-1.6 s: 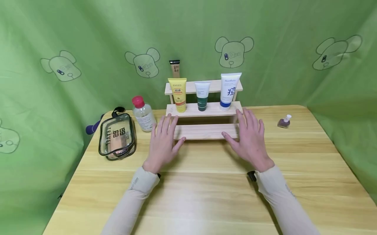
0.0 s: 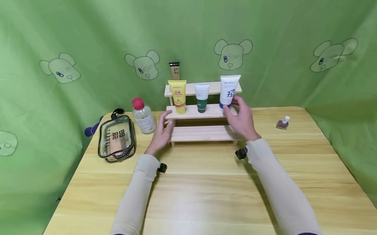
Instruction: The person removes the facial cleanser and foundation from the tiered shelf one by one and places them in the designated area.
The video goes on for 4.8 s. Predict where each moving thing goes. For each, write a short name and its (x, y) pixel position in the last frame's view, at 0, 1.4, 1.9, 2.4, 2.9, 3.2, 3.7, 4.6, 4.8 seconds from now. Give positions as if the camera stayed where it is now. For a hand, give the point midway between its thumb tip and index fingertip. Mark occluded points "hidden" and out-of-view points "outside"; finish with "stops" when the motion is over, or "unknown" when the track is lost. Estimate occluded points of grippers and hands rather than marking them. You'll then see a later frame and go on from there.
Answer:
white and blue facial cleanser tube: (228, 91) (257, 109) (254, 125) (259, 132) (255, 135) (253, 137) (251, 136) stops
right hand: (235, 102) (263, 117) (271, 132) (276, 140) (269, 138) (264, 143) (259, 143) (254, 125) (248, 119)

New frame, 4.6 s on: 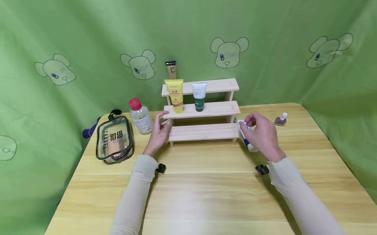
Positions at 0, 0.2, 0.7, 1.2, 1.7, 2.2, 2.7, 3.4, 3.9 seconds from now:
white and green facial cleanser tube: (199, 97) (199, 97) (199, 97) (199, 97) (199, 97) (203, 97) (213, 97) (230, 97) (238, 101)
right hand: (252, 123) (246, 117) (230, 107) (213, 96) (207, 98) (210, 97) (221, 97) (237, 99) (244, 102)

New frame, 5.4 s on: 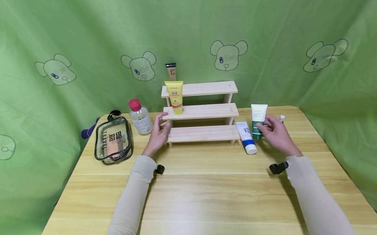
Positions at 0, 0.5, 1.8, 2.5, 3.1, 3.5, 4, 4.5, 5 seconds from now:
white and green facial cleanser tube: (258, 121) (258, 131) (257, 136) stops
right hand: (266, 120) (268, 128) (268, 133) (268, 125) (250, 120) (234, 117) (217, 111) (202, 105) (190, 97)

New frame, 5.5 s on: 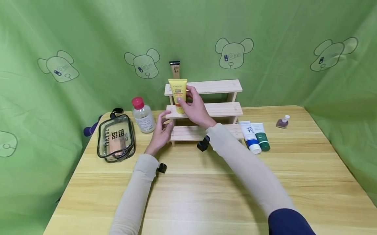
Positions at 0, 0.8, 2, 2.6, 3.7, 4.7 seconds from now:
yellow facial cleanser tube: (179, 96) (179, 99) (229, 106) (247, 112) (275, 133) (273, 135)
right hand: (189, 93) (189, 98) (237, 104) (256, 110) (286, 127) (284, 129)

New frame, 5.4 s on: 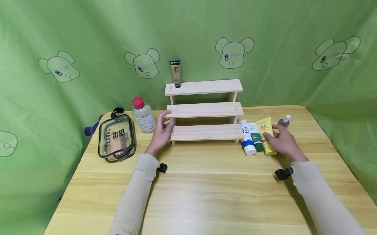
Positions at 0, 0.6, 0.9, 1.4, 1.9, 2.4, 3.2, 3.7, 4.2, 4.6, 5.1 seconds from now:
right hand: (278, 129) (284, 131) (284, 132) (288, 128) (276, 127) (257, 118) (228, 97) (208, 82) (193, 73) (186, 70) (182, 70)

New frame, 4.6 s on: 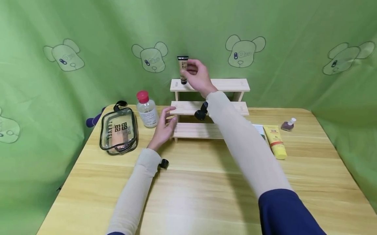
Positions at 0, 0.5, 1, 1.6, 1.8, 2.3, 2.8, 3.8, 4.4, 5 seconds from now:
beige foundation tube with black cap: (183, 69) (183, 71) (190, 68) (219, 84) (225, 94) (236, 110) (249, 128) (257, 155) (260, 169) (262, 172)
right hand: (193, 67) (190, 66) (197, 63) (226, 79) (231, 92) (244, 111) (257, 128) (265, 153) (267, 160) (269, 163)

